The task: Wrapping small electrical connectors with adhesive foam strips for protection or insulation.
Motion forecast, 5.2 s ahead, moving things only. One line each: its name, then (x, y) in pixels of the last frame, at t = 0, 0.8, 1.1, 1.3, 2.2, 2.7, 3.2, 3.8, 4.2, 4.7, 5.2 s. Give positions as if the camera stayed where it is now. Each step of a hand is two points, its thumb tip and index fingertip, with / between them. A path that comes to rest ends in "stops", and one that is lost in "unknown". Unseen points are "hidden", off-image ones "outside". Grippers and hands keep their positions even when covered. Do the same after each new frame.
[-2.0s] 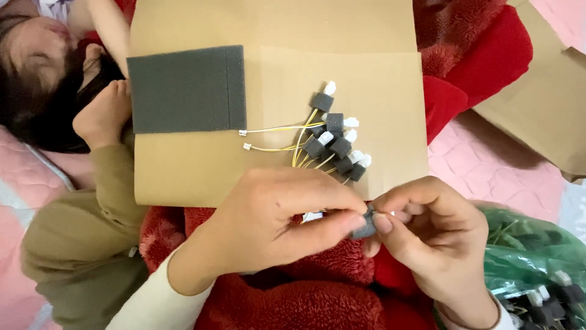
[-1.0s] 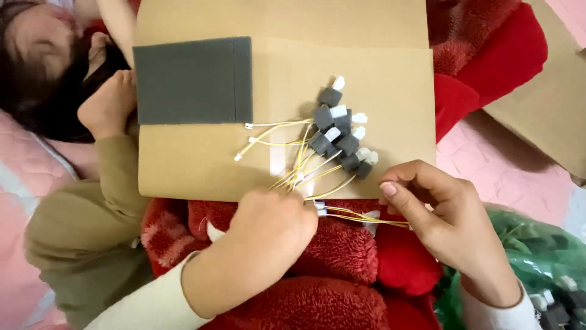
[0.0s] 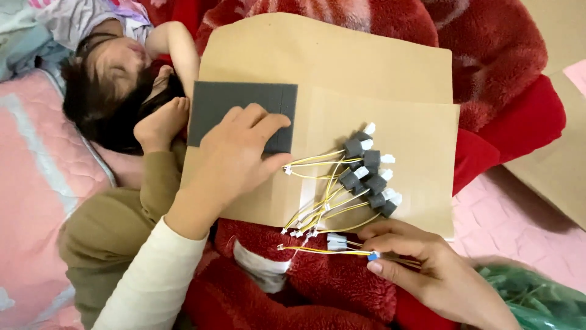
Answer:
white connector with yellow and white wires: (374, 256) hidden hidden hidden (407, 223) (397, 230) (411, 232) (388, 236) (378, 235) (393, 238) (403, 228)
dark gray foam strip: (287, 117) (397, 223) (394, 240) (384, 264) (375, 246) (386, 221) (403, 227) (390, 213) (394, 203) (405, 215) (400, 225)
left hand: (287, 158)/(288, 125) (381, 230)/(389, 216) (382, 281)/(381, 237) (392, 246)/(392, 236) (394, 235)/(390, 238) (384, 235)/(375, 236) (405, 250)/(393, 216) (385, 239)/(381, 202) (358, 220)/(343, 220) (386, 229)/(393, 215) (387, 245)/(415, 218)
right hand: (373, 267)/(361, 259) (375, 275)/(363, 248) (379, 279)/(357, 253) (369, 286)/(357, 275) (430, 230)/(419, 222) (412, 239)/(410, 228) (436, 238)/(426, 230) (397, 256)/(405, 247) (385, 255)/(395, 239) (402, 252)/(407, 238) (420, 240)/(421, 230)

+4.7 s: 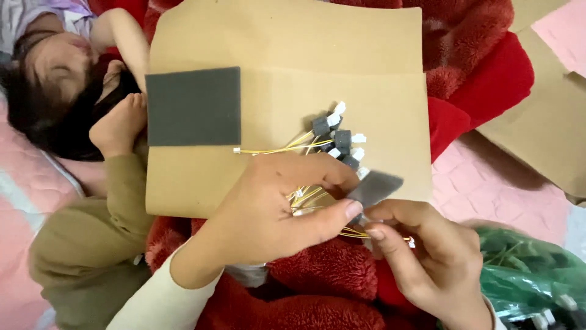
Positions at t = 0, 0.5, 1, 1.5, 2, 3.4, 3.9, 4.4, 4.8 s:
white connector with yellow and white wires: (360, 218) (370, 206) (368, 220) (373, 224) (375, 228) (371, 221) (369, 225) (349, 173) (351, 206)
dark gray foam strip: (371, 192) (366, 204) (370, 199) (370, 215) (370, 222) (371, 221) (369, 225) (347, 177) (351, 206)
left hand: (347, 211)/(355, 195) (353, 227)/(377, 195) (350, 238)/(365, 200) (356, 242)/(375, 200) (357, 254)/(382, 207) (371, 236)/(377, 200) (359, 230)/(358, 227) (336, 196)/(340, 192) (344, 229)/(332, 229)
right hand: (373, 230)/(377, 215) (390, 216)/(390, 206) (378, 243)/(389, 224) (390, 237)/(400, 222) (394, 240)/(398, 220) (396, 217)/(400, 214) (382, 220)/(371, 211) (364, 235)/(361, 224) (372, 235)/(361, 226)

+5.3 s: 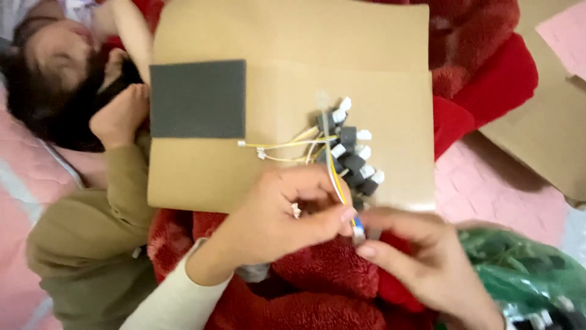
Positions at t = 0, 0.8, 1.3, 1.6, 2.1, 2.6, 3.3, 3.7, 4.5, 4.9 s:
white connector with yellow and white wires: (358, 231) (377, 215) (429, 203) (425, 197) (413, 195) (381, 202) (370, 214) (375, 221) (360, 238) (372, 233)
dark gray foam strip: (238, 98) (238, 98) (291, 128) (335, 153) (324, 198) (345, 235) (342, 237) (366, 223) (357, 203) (371, 204)
left hand: (343, 217)/(345, 217) (230, 122)/(221, 95) (265, 148)/(262, 122) (360, 235)/(370, 199) (324, 191)/(330, 189) (362, 218)/(366, 230) (360, 216)/(354, 226) (358, 222)/(361, 217) (357, 205)/(357, 170) (353, 224)/(362, 144)
right hand: (364, 255)/(357, 223) (375, 229)/(370, 222) (433, 207)/(410, 208) (435, 198)/(402, 207) (412, 207)/(405, 191) (393, 216)/(390, 197) (377, 229)/(380, 213) (383, 237)/(390, 230) (368, 257)/(375, 250) (386, 240)/(391, 230)

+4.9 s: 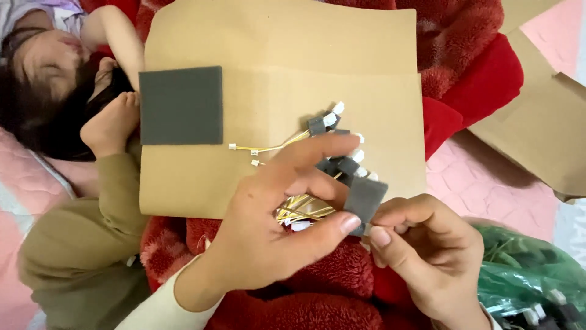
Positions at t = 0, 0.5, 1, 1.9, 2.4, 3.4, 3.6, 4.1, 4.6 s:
white connector with yellow and white wires: (364, 232) (369, 222) (365, 231) (365, 237) (361, 241) (333, 155) stops
dark gray foam strip: (363, 204) (362, 213) (356, 225) (356, 235) (361, 240) (332, 153) stops
white connector with yellow and white wires: (300, 225) (300, 225) (300, 225) hidden hidden (340, 218) (352, 216) (423, 179) (400, 179)
dark gray foam strip: hidden hidden hidden hidden hidden (212, 102) (212, 102) (212, 102) (171, 71)
left hand: (345, 225)/(352, 144) (351, 235)/(369, 197) (350, 250)/(369, 218) (355, 261)/(370, 223) (352, 261)/(368, 225) (326, 222)/(320, 223) (339, 223)/(331, 228) (216, 139)/(207, 110) (136, 72)/(129, 54)
right hand: (379, 239)/(383, 228) (382, 237)/(386, 216) (376, 251)/(383, 228) (381, 253)/(390, 234) (383, 240)/(382, 212) (387, 228)/(386, 224) (388, 226)/(389, 227) (411, 190)/(399, 184) (392, 191)/(382, 184)

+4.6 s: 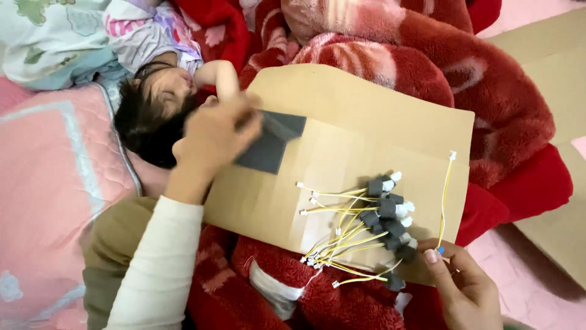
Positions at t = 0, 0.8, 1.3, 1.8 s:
white connector with yellow and white wires: (439, 251) (444, 264) (434, 266) (404, 246)
dark gray foam strip: (275, 124) (376, 235) (376, 235) (369, 264)
left hand: (254, 121)/(252, 108) (376, 262)/(366, 247) (361, 232)/(371, 223) (382, 254)/(377, 261)
right hand: (430, 260)/(421, 251) (450, 268)/(428, 272) (444, 266)/(418, 262) (412, 265)/(411, 244)

